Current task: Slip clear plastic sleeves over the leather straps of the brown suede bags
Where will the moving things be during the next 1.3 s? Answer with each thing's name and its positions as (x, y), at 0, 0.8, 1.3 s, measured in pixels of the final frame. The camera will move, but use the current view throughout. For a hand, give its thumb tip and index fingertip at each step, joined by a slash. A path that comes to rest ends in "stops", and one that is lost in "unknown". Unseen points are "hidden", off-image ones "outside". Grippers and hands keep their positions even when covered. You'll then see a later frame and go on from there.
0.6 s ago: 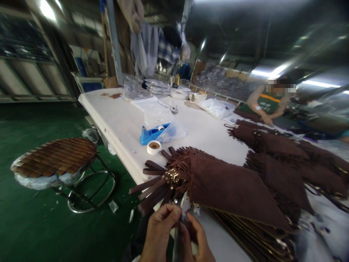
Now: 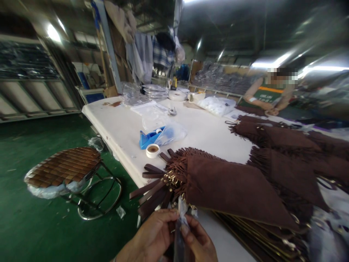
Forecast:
right hand: (186, 228)/(183, 219) (185, 228)/(179, 219) (186, 233)/(180, 227)

